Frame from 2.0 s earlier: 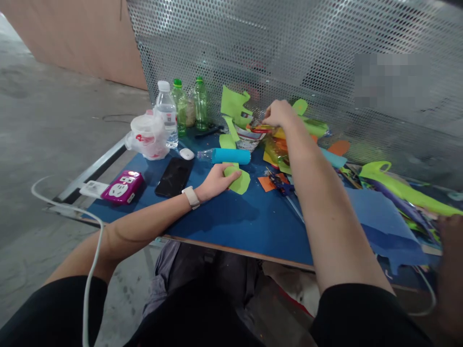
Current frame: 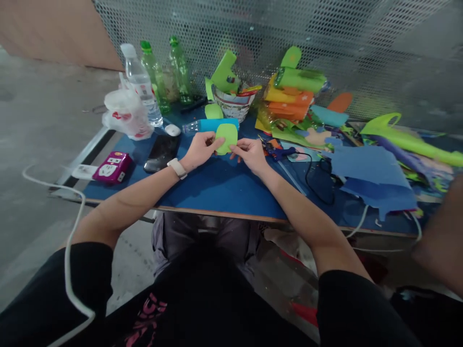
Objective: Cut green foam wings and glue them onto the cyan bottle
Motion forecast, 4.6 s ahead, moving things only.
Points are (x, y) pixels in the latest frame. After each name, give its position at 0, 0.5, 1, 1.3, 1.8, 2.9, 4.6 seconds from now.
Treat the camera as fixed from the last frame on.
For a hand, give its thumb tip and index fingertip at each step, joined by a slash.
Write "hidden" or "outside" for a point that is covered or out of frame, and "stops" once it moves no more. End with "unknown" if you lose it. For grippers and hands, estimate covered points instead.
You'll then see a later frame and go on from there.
large green foam sheet with cutouts: (224, 75) (224, 75) (224, 75) (224, 75) (233, 80) hidden (216, 130)
red and yellow handled scissors: (247, 91) (247, 91) (259, 90) (266, 90) (276, 89) (286, 111) (265, 139)
rounded green foam wing: (226, 139) (232, 144) (234, 160) (234, 168) stops
left hand: (228, 138)/(214, 148) (227, 149)/(213, 156) (230, 160)/(220, 160) (227, 146)/(223, 146) (230, 110)/(230, 105) unknown
right hand: (227, 145)/(231, 149) (240, 117)/(241, 121) unknown

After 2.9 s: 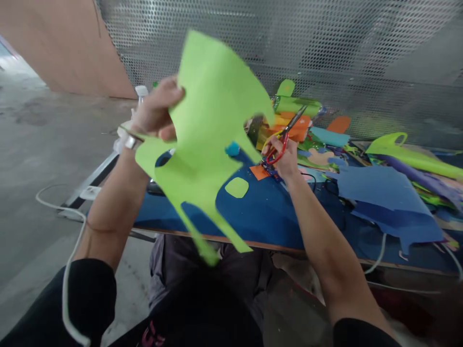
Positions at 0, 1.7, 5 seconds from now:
red and yellow handled scissors: (282, 138) (262, 164) (228, 175)
right hand: (271, 134)/(269, 145) (238, 159)/(251, 163) (223, 171)/(233, 187)

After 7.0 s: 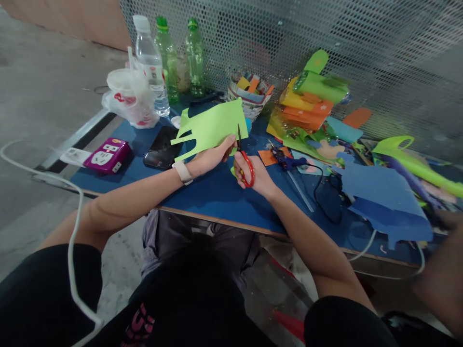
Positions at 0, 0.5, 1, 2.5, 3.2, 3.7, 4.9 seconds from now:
large green foam sheet with cutouts: (216, 125) (217, 126) (219, 127) (223, 132) (223, 132) (222, 125) (221, 119)
red and yellow handled scissors: (242, 157) (242, 156) (244, 155) (251, 154) (252, 153) (251, 152) (259, 153)
left hand: (234, 133)/(232, 153) (236, 131)/(228, 156) (235, 132)/(224, 158) (244, 138)/(225, 165) (243, 140)/(226, 164) (234, 132)/(236, 134) (231, 126)/(235, 119)
right hand: (234, 149)/(240, 172) (232, 148)/(240, 172) (236, 145)/(240, 170) (251, 138)/(244, 167) (249, 136)/(247, 165) (250, 139)/(245, 166) (253, 146)/(257, 169)

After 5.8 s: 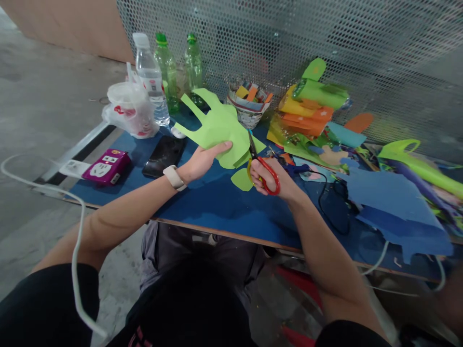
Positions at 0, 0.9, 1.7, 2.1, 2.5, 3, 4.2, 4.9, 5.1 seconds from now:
large green foam sheet with cutouts: (221, 129) (225, 128) (228, 130) (227, 131) (227, 131) (228, 131) (229, 138) (235, 127) (236, 120)
red and yellow handled scissors: (258, 163) (259, 164) (258, 167) (256, 166) (255, 166) (255, 166) (252, 174) (256, 164) (254, 161)
left hand: (234, 140)/(239, 135) (227, 131)/(226, 119) (232, 140)/(231, 125) (232, 143)/(232, 129) (232, 141)/(231, 130) (234, 138)/(231, 133) (233, 133)/(221, 137) (260, 185)/(233, 195) (252, 153)/(237, 167)
right hand: (247, 160)/(260, 179) (249, 159)/(261, 180) (250, 160)/(258, 181) (250, 161)/(259, 180) (247, 162)/(257, 181) (246, 161)/(257, 180) (243, 173)/(258, 188) (261, 148)/(250, 174) (257, 150)/(248, 174)

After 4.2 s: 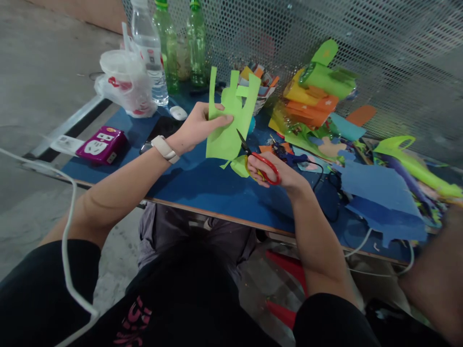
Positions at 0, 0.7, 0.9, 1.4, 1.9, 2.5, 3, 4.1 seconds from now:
large green foam sheet with cutouts: (231, 120) (239, 108) (241, 99) (245, 96) (226, 105) (238, 109) (240, 110) (242, 111)
red and yellow handled scissors: (253, 158) (258, 148) (255, 145) (258, 145) (250, 152) (259, 156) (257, 155) (256, 155)
left hand: (237, 113)/(223, 119) (261, 169)/(233, 178) (255, 136)/(238, 151) (253, 132)/(231, 149) (247, 122)/(233, 135) (240, 143)/(233, 138) (238, 147)/(234, 139) (239, 119)/(229, 131)
right hand: (244, 156)/(257, 174) (265, 131)/(250, 159) (261, 133)/(249, 159) (263, 132)/(249, 159) (251, 143)/(249, 165) (256, 152)/(256, 173) (254, 154)/(258, 174) (248, 155)/(258, 172)

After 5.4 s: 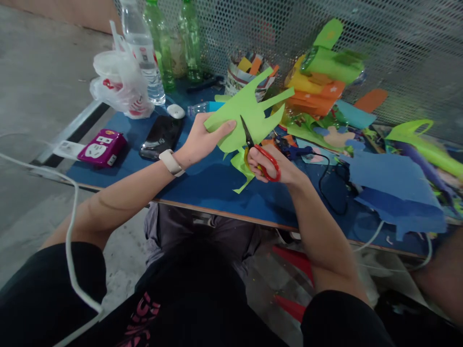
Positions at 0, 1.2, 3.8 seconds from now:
large green foam sheet with cutouts: (245, 116) (249, 122) (265, 134)
left hand: (240, 121)/(221, 135) (243, 132)/(220, 140) unknown
right hand: (247, 151)/(257, 168) (243, 150)/(257, 169) (246, 140)/(257, 163)

